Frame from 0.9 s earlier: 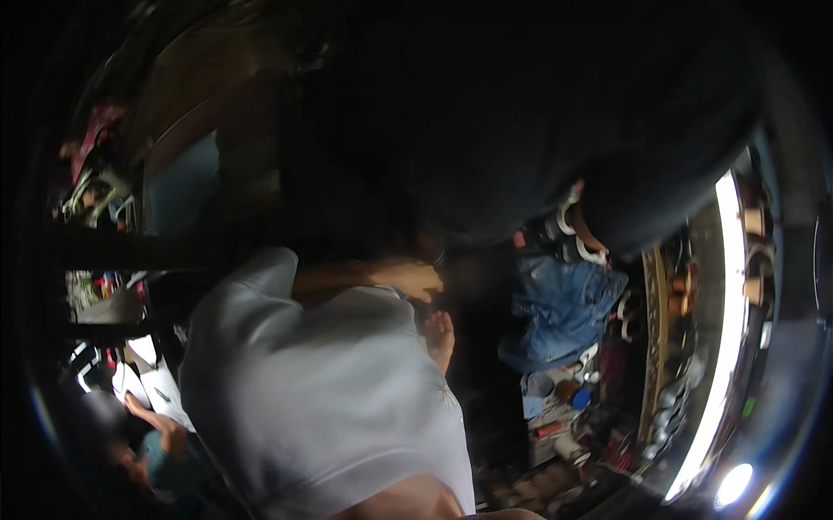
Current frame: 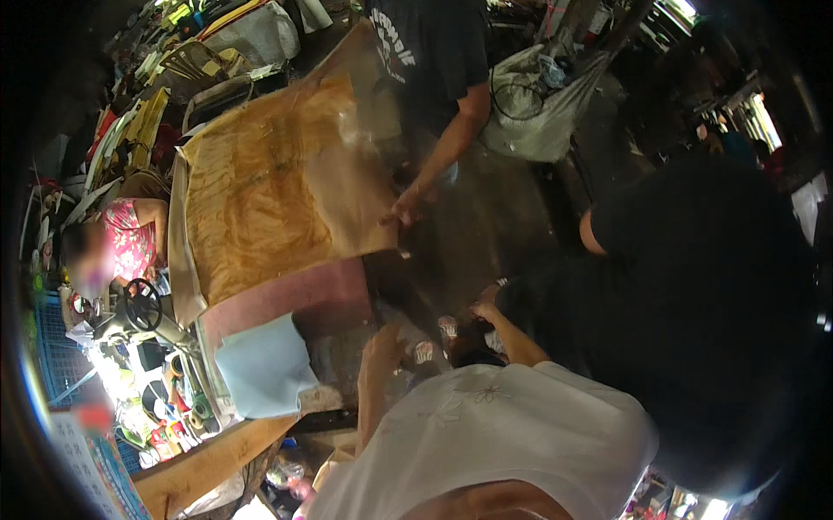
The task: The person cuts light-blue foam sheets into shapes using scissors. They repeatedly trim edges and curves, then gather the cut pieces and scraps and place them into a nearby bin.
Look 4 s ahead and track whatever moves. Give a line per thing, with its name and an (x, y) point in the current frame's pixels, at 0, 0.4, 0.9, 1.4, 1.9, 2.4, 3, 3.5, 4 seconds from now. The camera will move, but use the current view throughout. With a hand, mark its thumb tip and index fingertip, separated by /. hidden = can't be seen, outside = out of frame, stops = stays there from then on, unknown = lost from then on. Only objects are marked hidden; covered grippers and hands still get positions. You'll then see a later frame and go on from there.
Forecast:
left hand: (407, 341)/(401, 324) (421, 291)/(417, 281) (511, 147)/(511, 139) (517, 37)/(513, 35) (501, 12)/(492, 9) outside outside outside outside
right hand: (467, 305)/(467, 305) (459, 247)/(459, 245) (538, 203)/(535, 207) (517, 110)/(516, 114) (524, 101)/(525, 104) (458, 43)/(458, 49) (421, 28)/(423, 32) outside outside

